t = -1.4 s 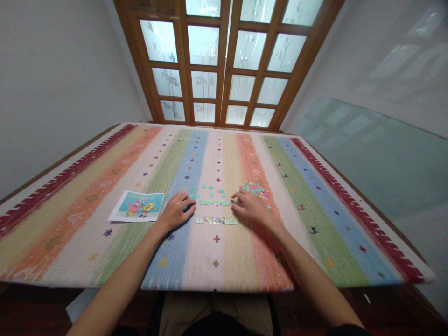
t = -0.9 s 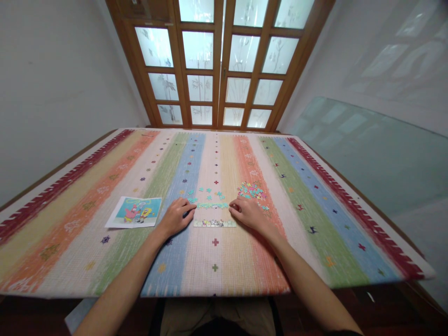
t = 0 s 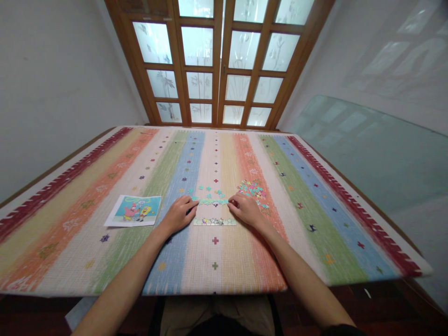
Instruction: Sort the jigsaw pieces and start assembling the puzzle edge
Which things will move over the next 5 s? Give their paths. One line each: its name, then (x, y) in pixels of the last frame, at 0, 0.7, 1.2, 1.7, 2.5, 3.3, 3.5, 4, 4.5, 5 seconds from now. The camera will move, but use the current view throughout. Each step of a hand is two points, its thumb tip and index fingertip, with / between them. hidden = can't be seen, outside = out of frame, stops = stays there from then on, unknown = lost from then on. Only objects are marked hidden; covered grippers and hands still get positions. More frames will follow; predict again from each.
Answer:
left hand: (196, 207)/(201, 206) (190, 205)/(193, 202) (190, 204)/(193, 200) (184, 202)/(185, 198) (184, 201)/(188, 197) (183, 203)/(182, 204) (179, 201)/(178, 201) (187, 199)/(188, 197) stops

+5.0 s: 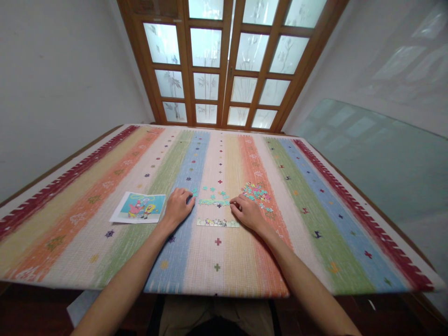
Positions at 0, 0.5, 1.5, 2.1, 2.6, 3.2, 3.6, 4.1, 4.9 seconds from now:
teal jigsaw piece: (205, 189) (205, 189) (205, 189) (206, 188) (204, 189) (202, 189) (208, 189) (228, 197) (237, 201)
left hand: (192, 197)/(192, 198) (190, 202)/(187, 207) (191, 191)/(192, 192) (207, 188)/(209, 186) (202, 189)/(204, 190) (201, 190)/(201, 189) (208, 189)/(208, 190) (228, 199)/(226, 198) (215, 194)/(215, 194)

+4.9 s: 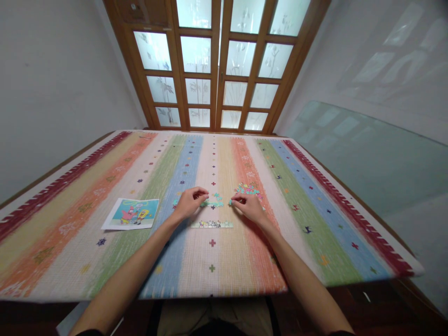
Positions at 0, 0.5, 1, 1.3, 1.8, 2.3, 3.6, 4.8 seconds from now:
left hand: (208, 196)/(209, 196) (185, 188)/(184, 187) (172, 192)/(173, 190) (174, 197)/(175, 196) (192, 203)/(197, 203) (193, 206)/(200, 207) (172, 199)/(184, 192) (181, 203)/(190, 201)
right hand: (233, 202)/(230, 203) (231, 205)/(229, 207) (231, 206)/(229, 207) (231, 206)/(228, 207) (229, 202)/(225, 203) (223, 198)/(220, 201) (225, 196)/(223, 197) (229, 196)/(225, 197)

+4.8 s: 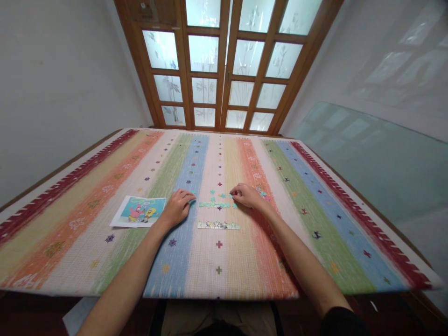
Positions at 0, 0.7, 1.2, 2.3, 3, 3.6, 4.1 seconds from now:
left hand: (187, 202)/(196, 201) (195, 206)/(204, 208) (196, 207)/(204, 209) (178, 198)/(189, 192) (183, 199)/(191, 194) (187, 201)/(194, 197) (193, 206)/(202, 206)

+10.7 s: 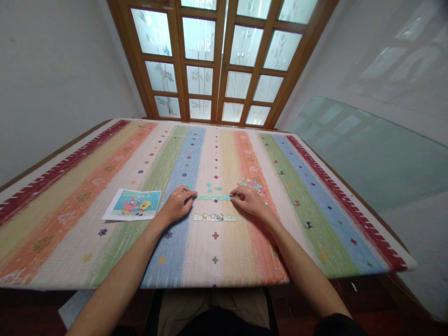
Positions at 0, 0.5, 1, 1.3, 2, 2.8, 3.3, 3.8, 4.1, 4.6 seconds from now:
teal jigsaw piece: (219, 189) (219, 189) (219, 188) (219, 188) (220, 189) (237, 198) (237, 200) (238, 200) (237, 202) (234, 207)
left hand: (191, 198)/(198, 196) (191, 198)/(198, 196) (180, 201)/(189, 190) (185, 201)/(187, 196) (187, 199)/(188, 197) stops
right hand: (234, 198)/(230, 196) (224, 190)/(222, 189) (221, 190)/(220, 190) (222, 190)/(220, 190) (223, 189)/(221, 189) (239, 198)/(237, 200) (239, 201)/(237, 200) (239, 200)/(236, 200) (240, 201)/(235, 201) (236, 206)/(232, 207)

